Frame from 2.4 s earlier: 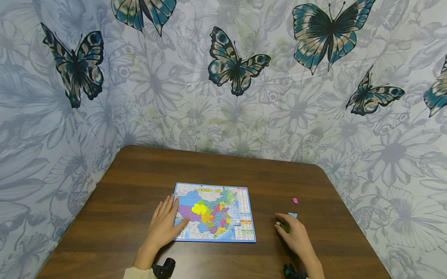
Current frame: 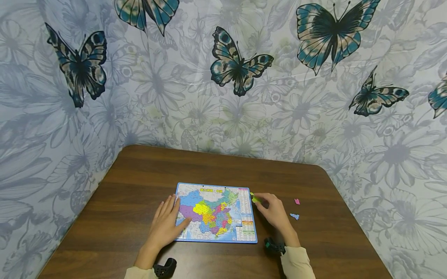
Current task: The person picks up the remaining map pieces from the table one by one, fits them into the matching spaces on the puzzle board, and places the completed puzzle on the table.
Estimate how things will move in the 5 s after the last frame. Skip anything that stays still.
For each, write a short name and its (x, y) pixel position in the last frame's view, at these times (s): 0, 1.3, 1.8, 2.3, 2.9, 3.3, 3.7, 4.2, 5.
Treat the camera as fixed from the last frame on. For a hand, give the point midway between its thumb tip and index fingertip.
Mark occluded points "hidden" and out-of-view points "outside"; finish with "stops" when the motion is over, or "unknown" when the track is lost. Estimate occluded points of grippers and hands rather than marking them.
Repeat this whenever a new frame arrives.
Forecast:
green map puzzle piece: (254, 199) (234, 193) stops
right hand: (255, 202) (234, 194) (232, 195) (231, 195) (229, 197) (229, 197) (230, 197) (232, 197) (248, 200)

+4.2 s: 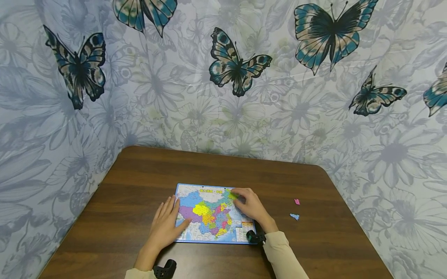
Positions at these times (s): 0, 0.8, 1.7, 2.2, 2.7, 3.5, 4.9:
blue map puzzle piece: (295, 216) (295, 216) (295, 216) (295, 216) (295, 216) (293, 216) (284, 208)
right hand: (232, 197) (247, 200) (269, 208) (282, 211) (291, 213) (294, 216) (286, 209)

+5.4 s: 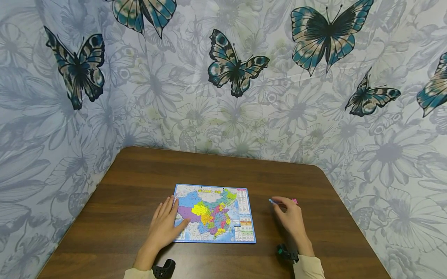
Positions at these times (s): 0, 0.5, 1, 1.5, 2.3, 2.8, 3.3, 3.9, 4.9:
blue map puzzle piece: (272, 202) (263, 198) (254, 195) (248, 195) (237, 197) (232, 199) stops
right hand: (274, 203) (265, 199) (255, 197) (248, 197) (237, 199) (232, 200) (229, 202) stops

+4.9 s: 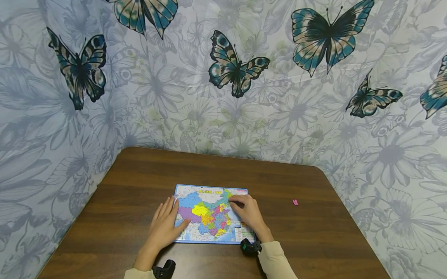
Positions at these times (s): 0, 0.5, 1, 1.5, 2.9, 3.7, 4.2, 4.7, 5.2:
pink map puzzle piece: (295, 202) (295, 202) (295, 202) (295, 202) (295, 202) (295, 202) (295, 202) (294, 200) (287, 197)
right hand: (229, 204) (239, 200) (250, 198) (264, 197) (293, 200) (295, 201) (295, 202) (293, 200) (287, 197)

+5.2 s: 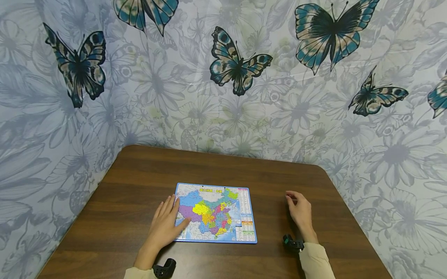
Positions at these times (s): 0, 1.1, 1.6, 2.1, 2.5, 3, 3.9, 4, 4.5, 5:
pink map puzzle piece: (288, 196) (272, 194) (259, 196) (248, 198) (240, 199) (232, 201) (228, 203) (228, 203) (228, 205) hidden
right hand: (288, 196) (271, 196) (258, 198) (247, 200) (239, 201) (231, 204) (227, 206) (226, 206) (226, 209) (225, 210)

